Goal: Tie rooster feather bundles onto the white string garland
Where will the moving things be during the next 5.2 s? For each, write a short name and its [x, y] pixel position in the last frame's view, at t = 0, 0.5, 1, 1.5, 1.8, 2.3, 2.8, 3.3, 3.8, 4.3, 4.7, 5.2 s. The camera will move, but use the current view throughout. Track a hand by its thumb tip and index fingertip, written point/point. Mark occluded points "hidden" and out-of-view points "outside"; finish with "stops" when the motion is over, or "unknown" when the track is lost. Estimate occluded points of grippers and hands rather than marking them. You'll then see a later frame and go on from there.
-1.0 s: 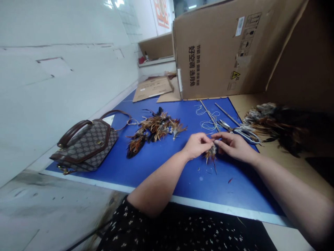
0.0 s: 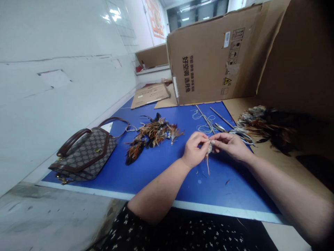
small grey-brown feather bundle: [209, 149] [210, 148] [210, 147] [209, 146] [208, 143] [207, 142] [206, 141] [209, 145] [202, 139] [203, 139] [203, 140] [194, 135]
left hand: [209, 143]/[209, 144] [211, 142]/[210, 144] [211, 142]/[209, 144] [213, 142]/[208, 143] [210, 141]/[205, 141] [209, 139]/[203, 140] [207, 137]/[201, 139] [210, 140]/[210, 142] [204, 138]/[201, 138] [205, 138]/[203, 139] [205, 139]/[203, 139] [197, 132]/[194, 132]
right hand: [212, 142]/[210, 141] [213, 142]/[213, 143] [214, 141]/[214, 142] [214, 142]/[213, 144] [214, 143]/[212, 143] [214, 142]/[214, 142] [214, 141]/[215, 141] [215, 140]/[215, 141] [238, 131]/[242, 134] [230, 134]/[225, 132] [245, 125]/[245, 124] [230, 136]/[237, 138]

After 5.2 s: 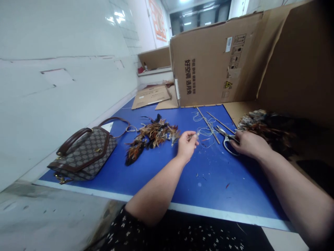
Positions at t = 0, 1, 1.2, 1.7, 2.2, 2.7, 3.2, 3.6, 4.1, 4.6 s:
silver scissors: [227, 137] [220, 140] [217, 141] [207, 153] [209, 151] [208, 150] [208, 148] stops
small grey-brown feather bundle: [195, 137] [187, 132] [185, 132] [182, 130] [184, 130] [187, 130] [192, 133] [195, 132] stops
left hand: [198, 134]/[195, 134] [190, 133]/[188, 129] [188, 132]/[186, 128] [184, 130]/[180, 127] [187, 130]/[182, 128] [189, 131]/[185, 129] [192, 136]/[189, 130] [195, 136]/[194, 128] [194, 138]/[195, 128] [194, 140]/[196, 128]

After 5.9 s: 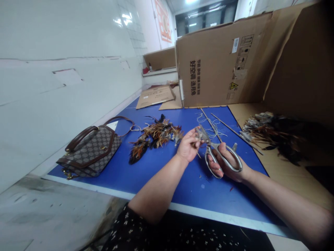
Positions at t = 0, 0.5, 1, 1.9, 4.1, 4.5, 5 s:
silver scissors: [213, 149] [214, 149] [223, 140] [230, 144] [223, 139] stops
small grey-brown feather bundle: [200, 135] [201, 135] [205, 147] [204, 145] [205, 151] stops
orange-brown feather bundle: [177, 134] [177, 134] [177, 134] [177, 134] [190, 131] [190, 133] [183, 131]
left hand: [199, 141]/[200, 129] [199, 141]/[200, 129] [203, 146]/[204, 135] [206, 145]/[207, 140] [191, 133]/[189, 133] [192, 135]/[191, 132] [183, 130]/[182, 128]
right hand: [221, 142]/[209, 161] [219, 144]/[210, 161] [219, 145]/[228, 150] [229, 148]/[239, 149] [219, 149]/[223, 152] stops

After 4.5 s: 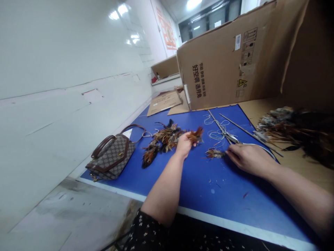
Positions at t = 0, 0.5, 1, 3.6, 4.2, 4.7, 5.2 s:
silver scissors: [233, 141] [233, 141] [233, 141] [242, 142] [248, 149] [249, 145] [246, 148]
left hand: [199, 138]/[198, 136] [190, 134]/[189, 132] [183, 133]/[179, 130] unknown
right hand: [228, 152]/[235, 156] [228, 153]/[234, 156] [240, 141]/[243, 145] [255, 147]/[262, 150] [261, 155]/[267, 156] [258, 147]/[266, 149] [257, 151]/[263, 153]

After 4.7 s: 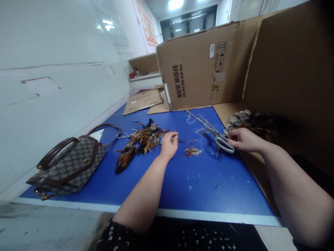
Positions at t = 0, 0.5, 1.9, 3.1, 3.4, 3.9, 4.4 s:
silver scissors: [220, 142] [218, 144] [205, 166] [195, 173] stops
small grey-brown feather bundle: [193, 151] [195, 151] [181, 143] hidden hidden hidden hidden
left hand: [177, 136]/[178, 135] [195, 149]/[195, 146] [178, 143]/[179, 142] [192, 145]/[195, 145] [194, 144]/[194, 146] [194, 142]/[195, 140] [193, 142]/[194, 139]
right hand: [226, 142]/[232, 144] [226, 146]/[230, 147] [217, 166]/[220, 167] [220, 150]/[223, 152] [207, 147]/[208, 149] [201, 151]/[203, 153] [200, 149]/[203, 152]

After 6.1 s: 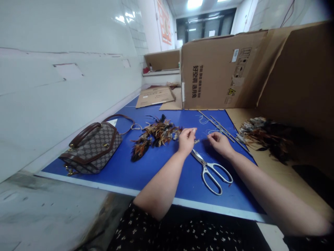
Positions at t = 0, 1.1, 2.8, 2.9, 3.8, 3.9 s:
left hand: [196, 130]/[196, 130] [209, 140]/[210, 139] unknown
right hand: [206, 136]/[208, 139] [210, 140]/[209, 140] stops

